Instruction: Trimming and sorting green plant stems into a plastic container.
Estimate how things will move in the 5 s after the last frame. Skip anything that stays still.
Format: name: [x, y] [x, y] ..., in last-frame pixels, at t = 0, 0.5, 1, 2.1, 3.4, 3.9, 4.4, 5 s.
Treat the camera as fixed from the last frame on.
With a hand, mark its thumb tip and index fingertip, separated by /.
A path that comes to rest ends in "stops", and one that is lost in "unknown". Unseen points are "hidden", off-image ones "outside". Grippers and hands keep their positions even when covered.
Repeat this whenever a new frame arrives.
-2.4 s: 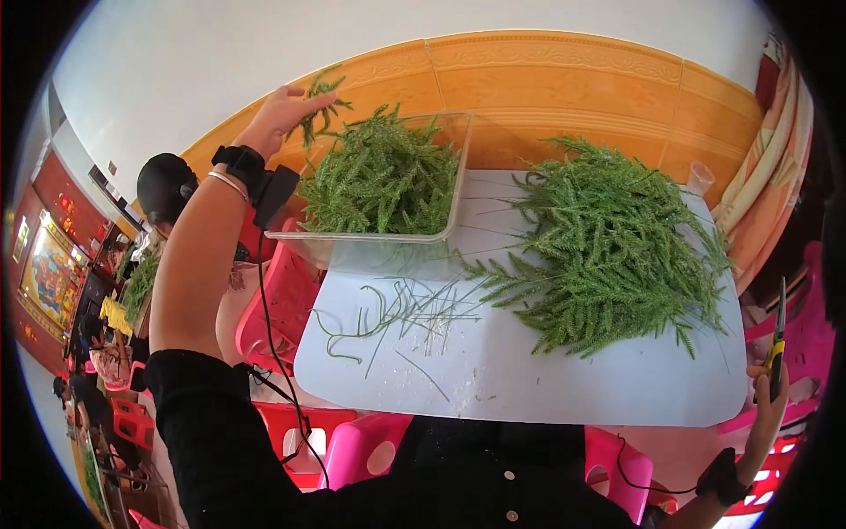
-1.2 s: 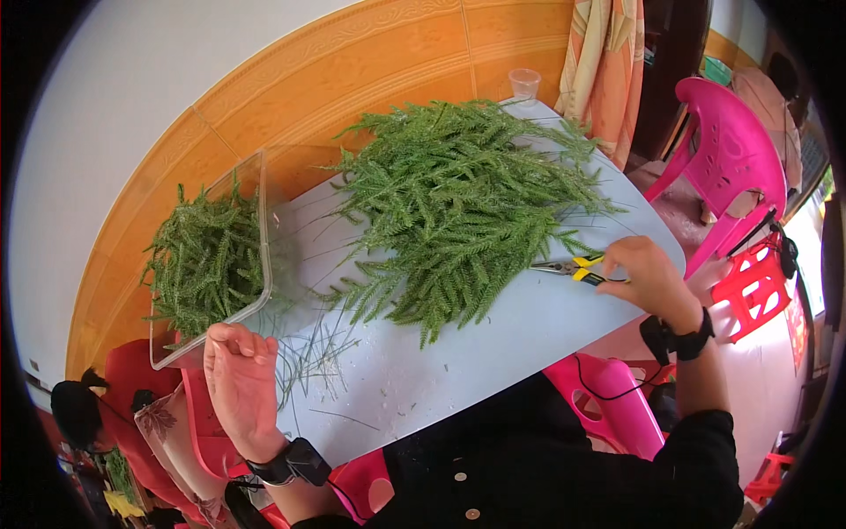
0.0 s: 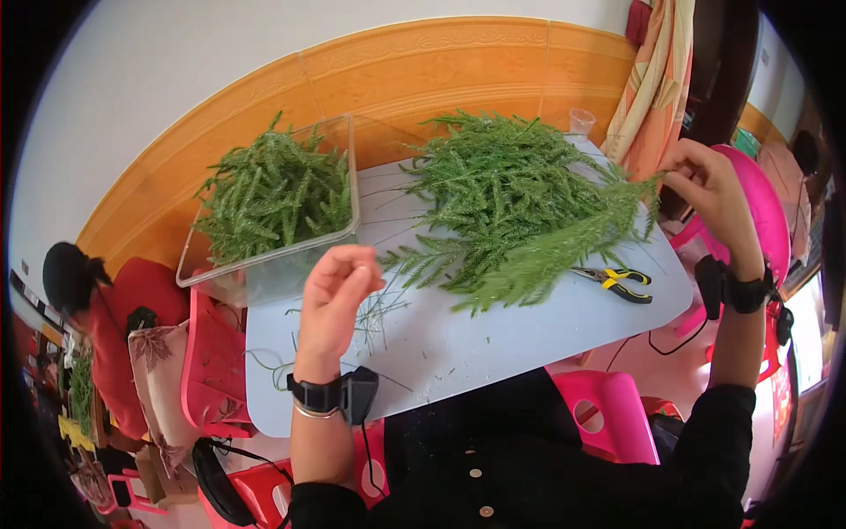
long branched green stem: [562, 249] [358, 257] [350, 224] [380, 287] [381, 246] [388, 250] stops
left hand: [368, 273]/[369, 252] [304, 287]/[279, 248] [251, 252]/[247, 235] [331, 293]/[339, 286] [287, 266]/[302, 258] [302, 259]/[322, 251] [290, 259]/[312, 252] [309, 257]/[332, 253]
right hand: [669, 181]/[668, 172] [491, 270]/[494, 265] [471, 210]/[454, 196] [444, 188]/[435, 201] [469, 177]/[459, 180] [476, 209]/[463, 197] [461, 190]/[449, 193] [462, 181]/[442, 210]

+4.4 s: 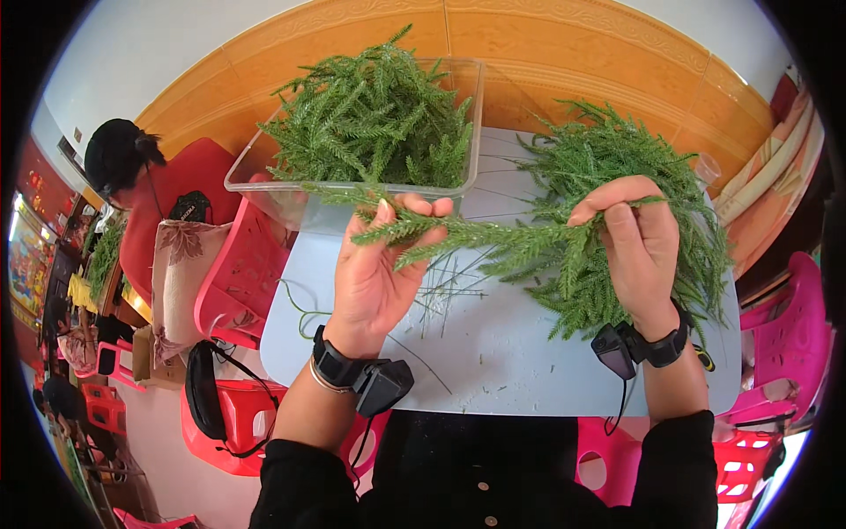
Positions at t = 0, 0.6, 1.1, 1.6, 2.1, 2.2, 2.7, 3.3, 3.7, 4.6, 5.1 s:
long branched green stem: [502, 237] [507, 243] [510, 254] [513, 246] [494, 316] [494, 322] [497, 316] [493, 330] [498, 331] [495, 306] [503, 316]
left hand: [371, 203]/[403, 205] [396, 209]/[427, 214] [405, 216]/[434, 227] [405, 210]/[428, 219] [459, 294]/[453, 278] [468, 309]/[464, 288] [493, 336]/[482, 313] [481, 356]/[487, 341] [492, 343]/[493, 329] [484, 309]/[485, 296] [498, 330]/[499, 324]
right hand: [617, 204]/[600, 201] [629, 197]/[587, 219] [600, 195]/[568, 221] [644, 183]/[609, 189] [558, 266]/[554, 258] [550, 275]/[547, 267] [524, 314]/[530, 303] [515, 325]/[522, 319] [518, 346]/[522, 332] [523, 315]/[526, 301] [519, 317]/[526, 295]

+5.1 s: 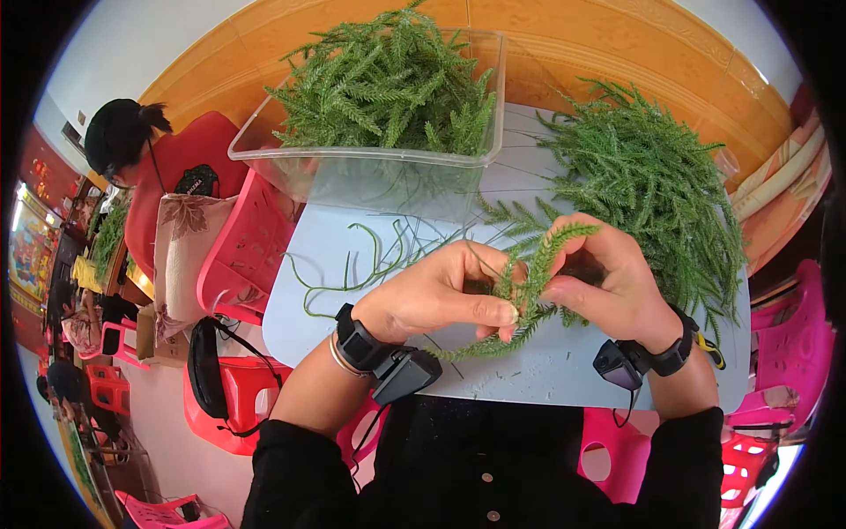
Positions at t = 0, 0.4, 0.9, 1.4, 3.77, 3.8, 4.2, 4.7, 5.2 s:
long branched green stem: [526, 298] [519, 294] [525, 288] [520, 271] [521, 288] [520, 288] [513, 289] [524, 290] [523, 272]
left hand: [520, 313]/[520, 305] [513, 300]/[515, 296] [517, 300]/[511, 268] [525, 278]/[509, 243] [517, 256]/[508, 256] [516, 255]/[507, 255] [516, 255]/[507, 253] [520, 256]/[513, 258] [514, 251]/[509, 249]
right hand: [543, 299]/[552, 276] [541, 306]/[548, 281] [538, 285]/[531, 262] [536, 267]/[533, 246] [534, 278]/[542, 269] [533, 278]/[542, 268] [531, 283]/[551, 267] [546, 273]/[567, 272] [540, 267]/[560, 255]

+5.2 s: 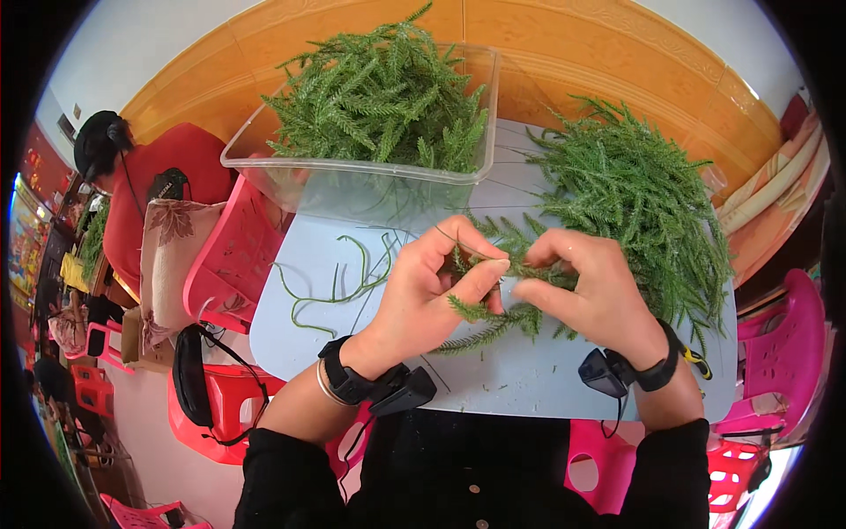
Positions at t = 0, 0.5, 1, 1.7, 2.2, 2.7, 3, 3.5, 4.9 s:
right hand: [527, 283]/[547, 271] [523, 275]/[520, 282] [521, 278]/[523, 259] [523, 284]/[526, 250] [535, 270]/[527, 260] [548, 252]/[524, 272] [537, 286]/[521, 292] [520, 297]/[531, 274] [533, 283]/[542, 257]

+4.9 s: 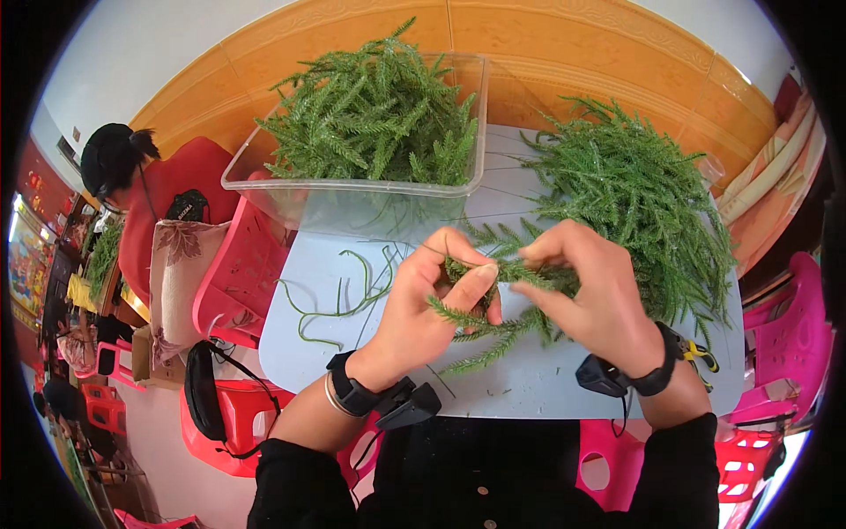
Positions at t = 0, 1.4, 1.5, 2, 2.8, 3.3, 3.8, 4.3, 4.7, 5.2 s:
long branched green stem: [505, 291] [514, 285] [515, 285] [517, 277] [524, 276] [535, 285] [516, 272] [507, 268] [502, 264] [503, 273]
left hand: [490, 268]/[484, 272] [496, 307]/[487, 301] [497, 306]/[487, 301] [495, 304]/[493, 294] [532, 335]/[538, 321] [488, 303]/[486, 284] [469, 289]/[465, 269] [477, 281]/[473, 262] [473, 285]/[470, 271] [470, 285]/[462, 265]
right hand: [530, 288]/[538, 262] [526, 301]/[538, 286] [528, 297]/[537, 285] [529, 282]/[532, 276] [578, 319]/[568, 332] [563, 313]/[544, 277] [526, 283]/[511, 260] [517, 289]/[514, 264] [515, 295]/[506, 264] [523, 270]/[501, 256]

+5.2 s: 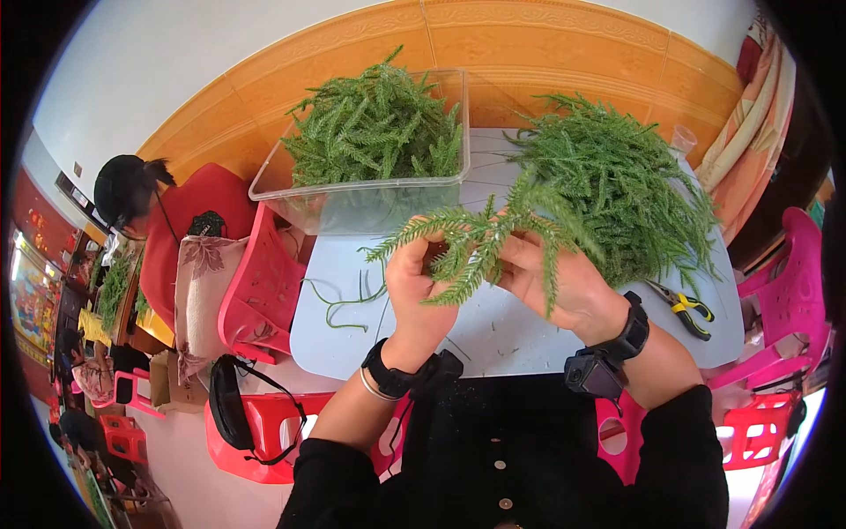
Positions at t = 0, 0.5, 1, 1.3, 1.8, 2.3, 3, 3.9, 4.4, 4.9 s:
yellow and black pliers: [681, 304] [679, 299] [679, 316] [684, 338] [603, 330] [573, 308] [563, 298] [548, 298] [541, 292] [537, 300]
long branched green stem: [492, 234] [510, 249] [513, 242] [522, 250] [509, 242] [505, 237] [507, 235] [492, 228] [480, 223] [483, 226]
left hand: [468, 249]/[460, 233] [481, 254]/[473, 239] [494, 258]/[488, 235] [503, 270]/[494, 245] [494, 265]/[488, 236] [486, 261]/[479, 239] [481, 253]/[476, 235] [471, 248]/[470, 235] [468, 253]/[465, 242] [466, 248]/[465, 230]
right hand: [505, 227]/[489, 221] [680, 324]/[687, 304] [683, 347]/[695, 331] [695, 366]/[703, 356] [624, 379]/[598, 360] [603, 361]/[569, 324] [592, 349]/[570, 329] [587, 354]/[577, 339] [580, 346]/[571, 336] [569, 362]/[562, 346]

